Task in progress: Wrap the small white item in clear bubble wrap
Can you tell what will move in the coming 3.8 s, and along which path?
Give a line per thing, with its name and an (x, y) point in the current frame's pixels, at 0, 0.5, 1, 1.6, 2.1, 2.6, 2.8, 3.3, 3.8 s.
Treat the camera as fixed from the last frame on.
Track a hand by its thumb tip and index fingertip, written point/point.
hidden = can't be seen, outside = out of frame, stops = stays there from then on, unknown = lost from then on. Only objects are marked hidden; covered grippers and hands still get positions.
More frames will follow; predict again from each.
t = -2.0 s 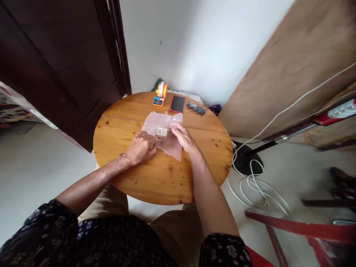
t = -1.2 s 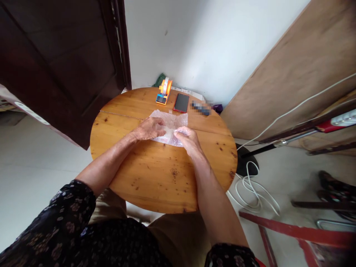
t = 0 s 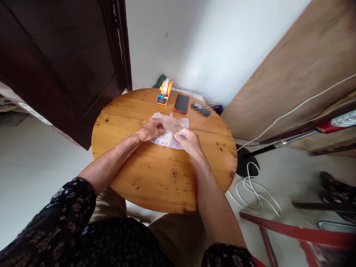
clear bubble wrap sheet: (171, 132) (167, 131) (168, 131) (167, 131) (168, 131) (167, 130) stops
small white box: (170, 136) (166, 135) stops
left hand: (165, 132)/(163, 131) (166, 132)/(166, 130) (165, 132)/(166, 131) (165, 132)/(167, 131) (166, 132)/(166, 131) (164, 131)/(165, 129) (155, 130)/(157, 125) (150, 134)/(144, 129) (155, 136)/(150, 133)
right hand: (175, 135)/(177, 138) (171, 135)/(169, 135) (171, 134)/(169, 137) (171, 134)/(168, 137) (168, 136)/(168, 137) (164, 140)/(166, 137) (164, 139)/(166, 137) (163, 138)/(166, 136) (163, 138)/(164, 133)

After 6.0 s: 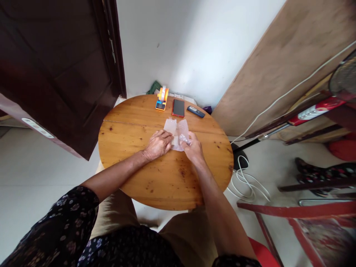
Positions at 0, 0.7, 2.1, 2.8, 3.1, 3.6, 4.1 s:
left hand: (170, 142)/(174, 139) (170, 142)/(174, 140) (171, 144)/(177, 138) (171, 144)/(176, 141) (170, 145)/(178, 136) (170, 142)/(175, 135) (171, 141)/(166, 121)

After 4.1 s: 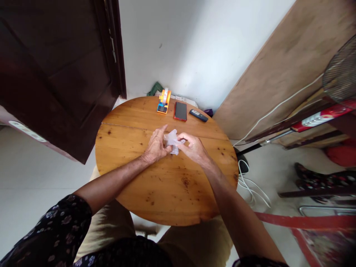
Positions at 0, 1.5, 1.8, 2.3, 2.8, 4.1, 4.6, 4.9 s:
clear bubble wrap sheet: (173, 142) (171, 151) (173, 148) (174, 147) (174, 147) (171, 148) stops
left hand: (173, 147)/(168, 126) (171, 146)/(169, 146) (173, 151)/(174, 139) (173, 151)/(172, 133) (173, 151)/(173, 133) (169, 142)/(169, 135) (167, 141)/(168, 137) (166, 140)/(168, 137)
right hand: (176, 144)/(176, 143) (171, 156)/(173, 146) (175, 149)/(174, 142) (181, 143)/(178, 138) (175, 141)/(173, 135) (175, 141)/(172, 143) (175, 146)/(170, 147) (174, 147)/(169, 147)

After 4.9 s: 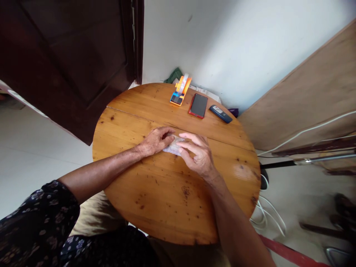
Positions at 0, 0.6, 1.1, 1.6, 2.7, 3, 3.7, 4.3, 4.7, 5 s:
left hand: (173, 137)/(176, 134) (174, 138)/(176, 132) (174, 136)/(175, 128) (174, 139)/(175, 130) (177, 144)/(176, 141) (178, 145)/(175, 142) (178, 145)/(173, 142) (178, 144)/(173, 142) (177, 142)/(173, 142) (177, 141)/(173, 142)
right hand: (180, 148)/(175, 146) (177, 154)/(181, 129) (185, 151)/(184, 132) (189, 150)/(185, 137) (186, 131)/(186, 135) (188, 131)/(188, 135) (185, 132)/(182, 136) (184, 136)/(182, 138) (183, 145)/(177, 148) (182, 150)/(177, 152)

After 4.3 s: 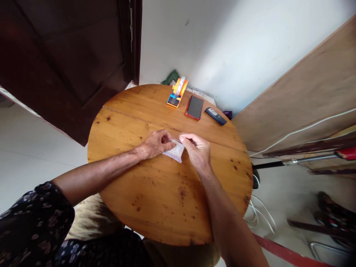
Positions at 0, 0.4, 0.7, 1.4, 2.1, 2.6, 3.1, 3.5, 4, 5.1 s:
left hand: (175, 144)/(169, 143) (173, 142)/(170, 143) (173, 142)/(170, 142) (173, 143)/(174, 134) (171, 139)/(171, 131) (174, 143)/(172, 138) (174, 144)/(170, 142) stops
right hand: (181, 137)/(178, 139) (179, 146)/(174, 149) (179, 151)/(173, 152) (173, 157)/(173, 134) (184, 149)/(184, 132) (182, 136)/(182, 130) (190, 136)/(190, 131) (182, 135)/(183, 128) (185, 137)/(185, 128) (182, 149)/(173, 149)

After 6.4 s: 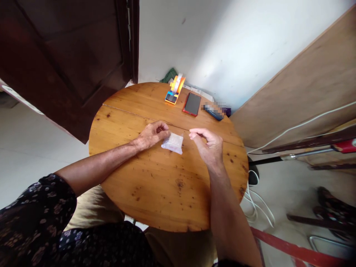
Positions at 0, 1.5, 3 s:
left hand: (169, 132)/(167, 132) (165, 131)/(164, 131) (170, 144)/(173, 133)
right hand: (193, 133)/(188, 132) (179, 148)/(180, 127) (182, 145)/(180, 140)

